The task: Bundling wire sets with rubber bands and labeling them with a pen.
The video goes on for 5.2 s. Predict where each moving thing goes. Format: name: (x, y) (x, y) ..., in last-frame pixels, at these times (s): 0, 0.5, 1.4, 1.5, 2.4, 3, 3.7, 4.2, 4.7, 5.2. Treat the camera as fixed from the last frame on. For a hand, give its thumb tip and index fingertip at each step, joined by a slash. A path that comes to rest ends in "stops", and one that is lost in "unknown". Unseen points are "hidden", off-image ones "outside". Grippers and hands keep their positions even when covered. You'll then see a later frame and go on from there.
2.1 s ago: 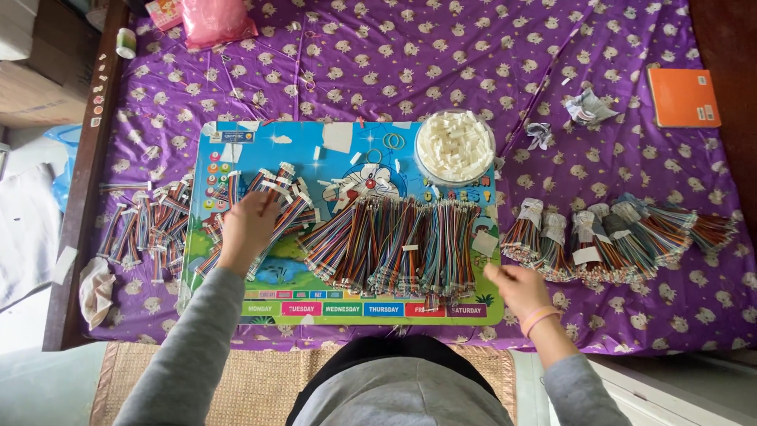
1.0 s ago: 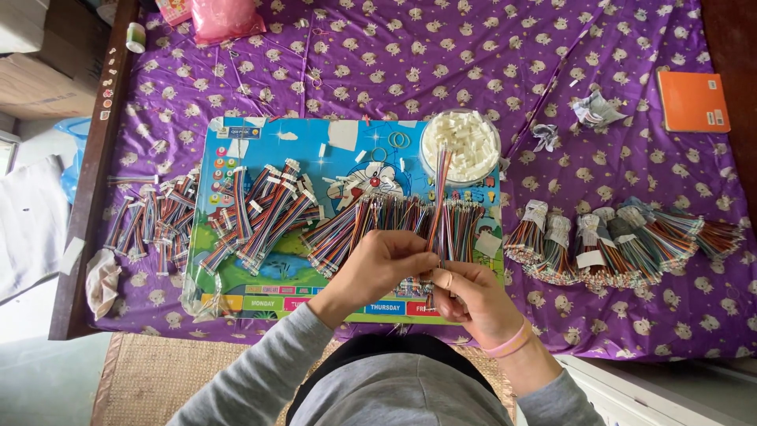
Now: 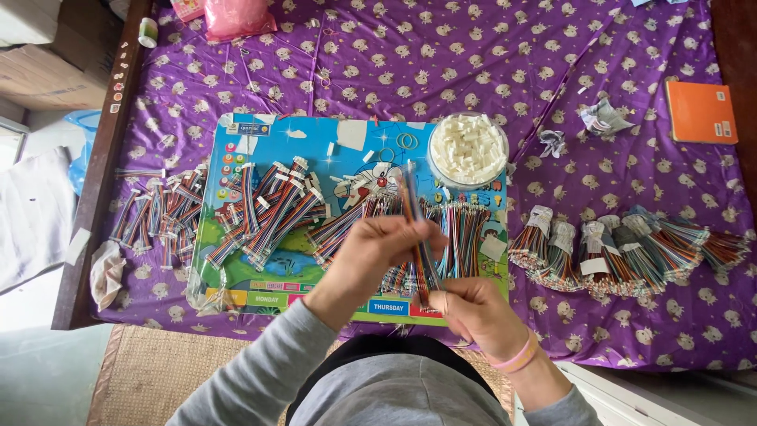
multicolored wire set with connector: (418, 231) (414, 300) (401, 311) (404, 311) (388, 321) (384, 318) (363, 315) (362, 310) (362, 309) (364, 316)
left hand: (427, 222)/(439, 233) (451, 260)/(441, 280) (447, 272)/(440, 289) (445, 270)/(444, 283) (426, 296)/(428, 309) (418, 297)/(423, 308) (415, 313)/(414, 315) (414, 304)/(413, 307) (415, 304)/(414, 307) (415, 303)/(403, 322)
right hand: (432, 298)/(425, 314) (449, 242)/(441, 257) (438, 254)/(428, 260) (437, 251)/(431, 252) (436, 271)/(429, 251) (430, 287)/(416, 276) (438, 296)/(427, 288) (437, 294)/(426, 284) (432, 287)/(424, 278) (419, 298)/(414, 291)

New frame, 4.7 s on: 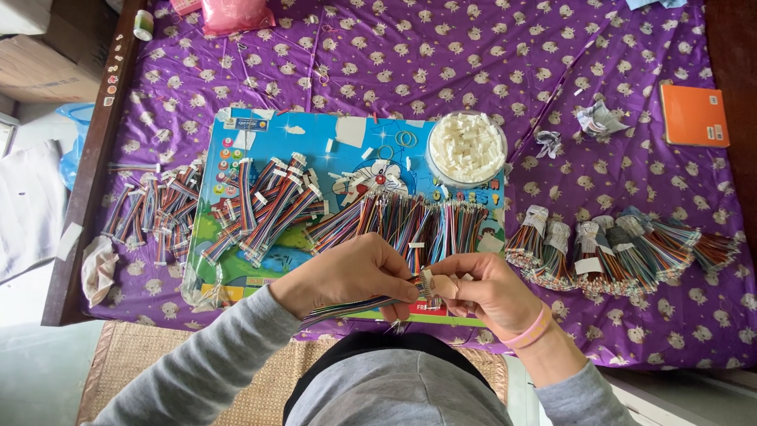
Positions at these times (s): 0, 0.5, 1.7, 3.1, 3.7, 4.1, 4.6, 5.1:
multicolored wire set with connector: (364, 306) (366, 314) (352, 214) hidden hidden hidden hidden hidden
handful of small white connectors: hidden hidden hidden hidden (433, 237) (418, 242) (478, 290) (506, 340)
left hand: (418, 302)/(417, 305) (417, 301)/(406, 320) (350, 236)/(344, 244) (413, 207)/(438, 217) (435, 215)/(446, 228) (423, 217)/(429, 224) (484, 266)/(490, 273) (514, 315)/(519, 323)
right hand: (434, 285)/(425, 276) (420, 296)/(415, 289) (456, 257)/(446, 268) (426, 229)/(423, 216) (443, 258)/(437, 263) outside outside unknown

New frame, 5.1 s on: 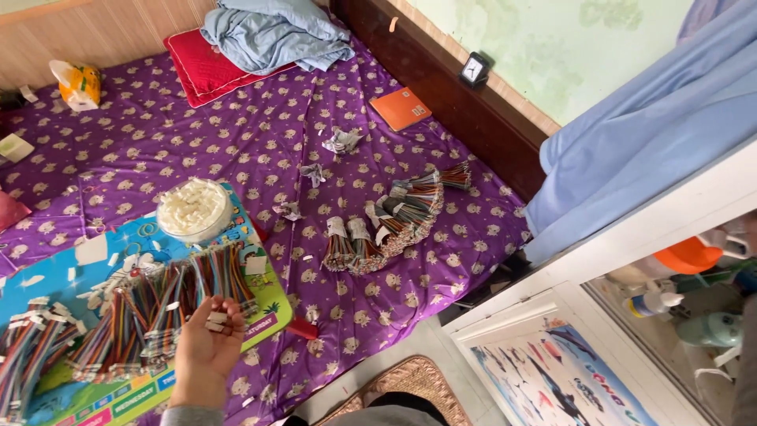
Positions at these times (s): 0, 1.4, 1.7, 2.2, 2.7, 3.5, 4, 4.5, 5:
white and pink pen: hidden hidden hidden hidden hidden (185, 246) (162, 285) (193, 258) (223, 234)
translucent pen cap: hidden hidden hidden hidden hidden (180, 240) (154, 279) (115, 281) hidden
white paper label with blue handwriting: hidden hidden hidden hidden hidden (112, 245) (112, 245) (112, 245) (153, 261)
handful of small white connectors: (216, 321) (213, 307) (226, 296) (202, 312) (146, 305) hidden hidden hidden hidden
left hand: (210, 298)/(216, 301) (206, 288)/(212, 290) (220, 277)/(228, 278) (198, 290)/(203, 295) (138, 288)/(147, 291) (94, 262)/(92, 253) (147, 272)/(158, 276) (103, 271)/(108, 270) (164, 255)/(167, 260)

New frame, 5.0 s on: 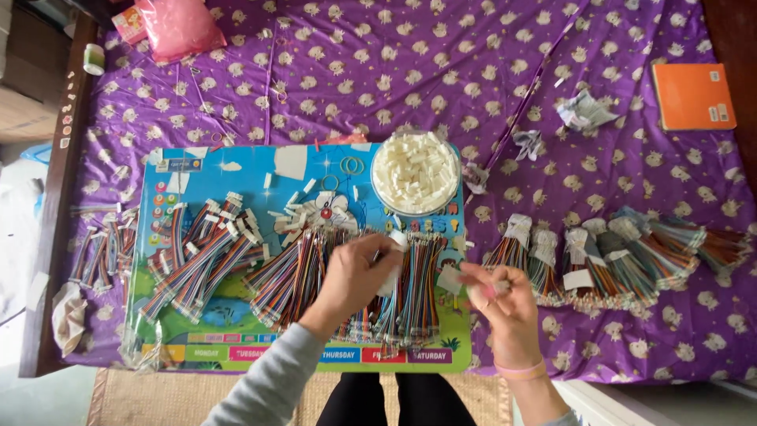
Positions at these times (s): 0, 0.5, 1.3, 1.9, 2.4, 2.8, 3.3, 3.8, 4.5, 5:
white and pink pen: (491, 285) (513, 336) (470, 327) (459, 328) (469, 345) (460, 339) (468, 330) stops
blank paper label strip: hidden (460, 317) (447, 319) (441, 308) (428, 298) stops
white paper label with blue handwriting: (392, 265) (401, 317) (431, 279) (447, 259) stops
large pile of loose multicolored wire sets: (348, 284) (348, 284) (330, 275) stops
left hand: (399, 253)/(397, 256) (415, 298)/(413, 279) (393, 337)/(403, 293) (418, 343)/(425, 314) (406, 353)/(425, 317) (418, 341)/(428, 307) (416, 338)/(428, 302) (421, 333)/(425, 325) (421, 335)/(424, 336) (421, 334)/(425, 335)
right hand: (488, 294)/(490, 281) (466, 313)/(494, 310) (458, 316)/(472, 316) (456, 308)/(467, 309) (441, 319)/(439, 314) (438, 313)/(434, 308) (440, 308)/(439, 305) stops

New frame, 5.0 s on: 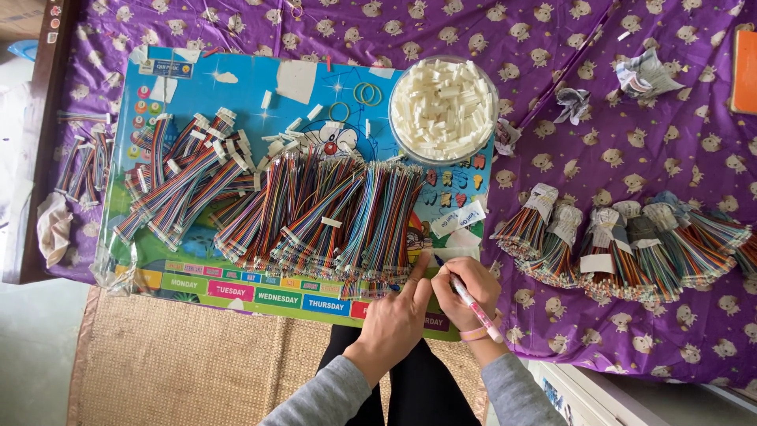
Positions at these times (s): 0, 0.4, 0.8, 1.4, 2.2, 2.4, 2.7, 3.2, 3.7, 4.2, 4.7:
white and pink pen: (471, 302) (472, 302) (472, 303) (472, 304) (478, 307) (480, 306) (481, 305) (484, 307) (486, 306) (483, 302) (471, 312)
right hand: (445, 268)/(445, 271) (447, 267)/(447, 272) (449, 268)/(448, 273) (451, 268)/(449, 272) (458, 271)/(453, 277) (461, 268)/(457, 271) (463, 268)/(460, 271) (464, 270)/(462, 273) (465, 270)/(463, 275) (465, 267)/(462, 270) (450, 274)/(450, 279)

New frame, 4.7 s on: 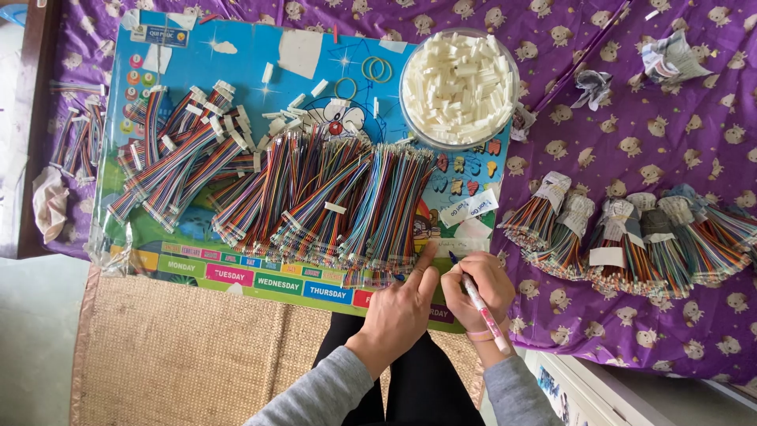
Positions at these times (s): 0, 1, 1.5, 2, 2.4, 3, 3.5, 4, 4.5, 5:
white and pink pen: (480, 305) (485, 307) (489, 306) (489, 308) (490, 305) (493, 307) (540, 321) (495, 367) (458, 392) (433, 421)
translucent pen cap: hidden hidden hidden hidden hidden hidden hidden (382, 265) (384, 272) (388, 332)
left hand: (422, 290)/(427, 287) (421, 289)/(427, 287) (418, 289)/(426, 289) (418, 290)/(426, 288) (417, 290)/(425, 289) (415, 290)/(425, 288) (416, 293)/(427, 275) (379, 225)/(380, 218) (379, 218)/(379, 207) (399, 269)/(397, 308)
right hand: (459, 265)/(460, 271) (465, 267)/(463, 274) (472, 267)/(469, 272) (472, 268)/(470, 273) (473, 265)/(471, 270) (476, 266)/(473, 273) (495, 276)/(504, 275) (457, 331)/(456, 326) (433, 359)/(432, 328) (414, 362)/(408, 370)

